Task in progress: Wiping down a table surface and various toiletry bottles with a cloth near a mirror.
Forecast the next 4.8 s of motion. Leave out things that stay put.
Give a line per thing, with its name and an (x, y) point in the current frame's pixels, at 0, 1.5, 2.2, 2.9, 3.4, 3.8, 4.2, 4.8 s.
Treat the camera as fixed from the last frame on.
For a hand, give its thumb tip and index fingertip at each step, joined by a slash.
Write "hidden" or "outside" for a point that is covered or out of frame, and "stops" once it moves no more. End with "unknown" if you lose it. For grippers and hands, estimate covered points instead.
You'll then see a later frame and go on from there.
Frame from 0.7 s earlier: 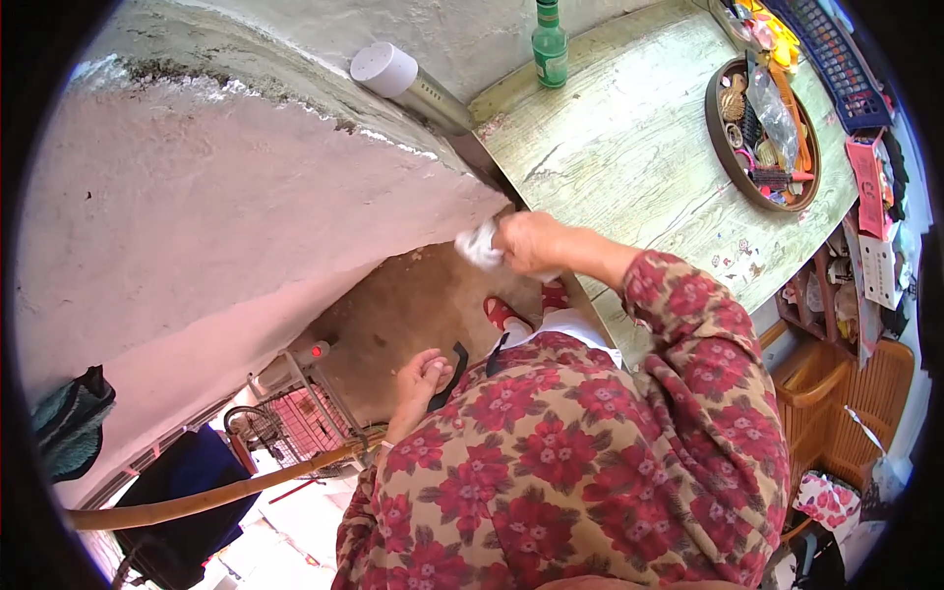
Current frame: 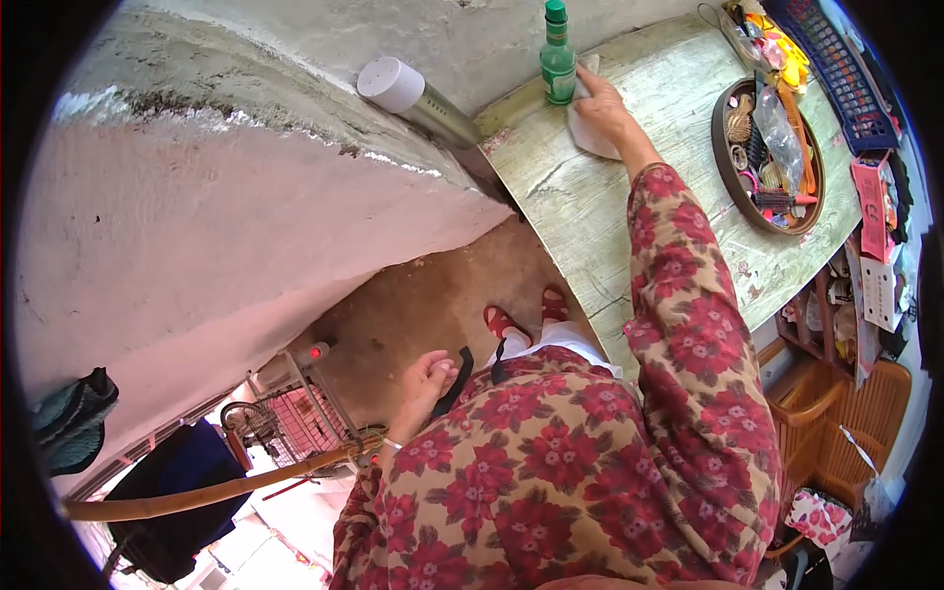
white cloth: (590, 130) (508, 176) (701, 395) (742, 324) outside outside outside (648, 62)
left hand: (447, 360)/(448, 352) (454, 364)/(456, 355) (474, 354)/(479, 345) (495, 334)/(491, 321) (592, 253)/(563, 224) (598, 261)/(567, 232) (600, 262)/(570, 233) (592, 262)/(562, 232)
right hand: (579, 96)/(575, 57) (533, 184)/(515, 170) (717, 373)/(718, 360) (749, 258)/(739, 249) outside outside outside (624, 39)/(614, 38)

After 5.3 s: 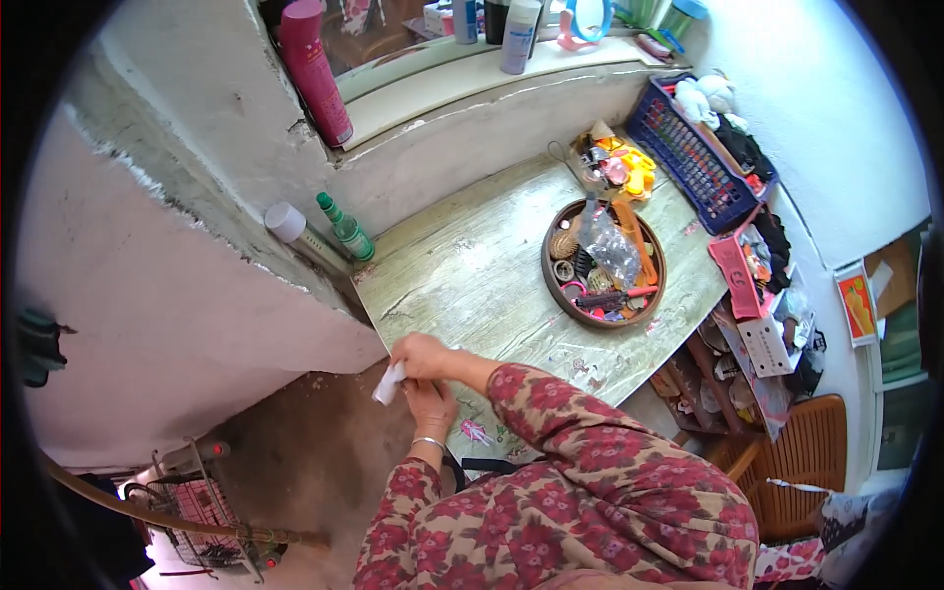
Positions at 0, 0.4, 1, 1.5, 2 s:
white cloth: (389, 382) (594, 362) (616, 262) stops
round brown tray of combs and hair accessories: (603, 263) (603, 263) (578, 258) (534, 219) (537, 214)
left hand: (451, 382)/(426, 360) (426, 416)/(404, 398) (449, 379)/(416, 368) (452, 380)/(419, 369) (455, 384)/(421, 374)
right hand: (403, 366)/(398, 362) (607, 314)/(595, 327) (613, 303)/(615, 308) (595, 233)/(594, 236) (512, 62)/(534, 50)

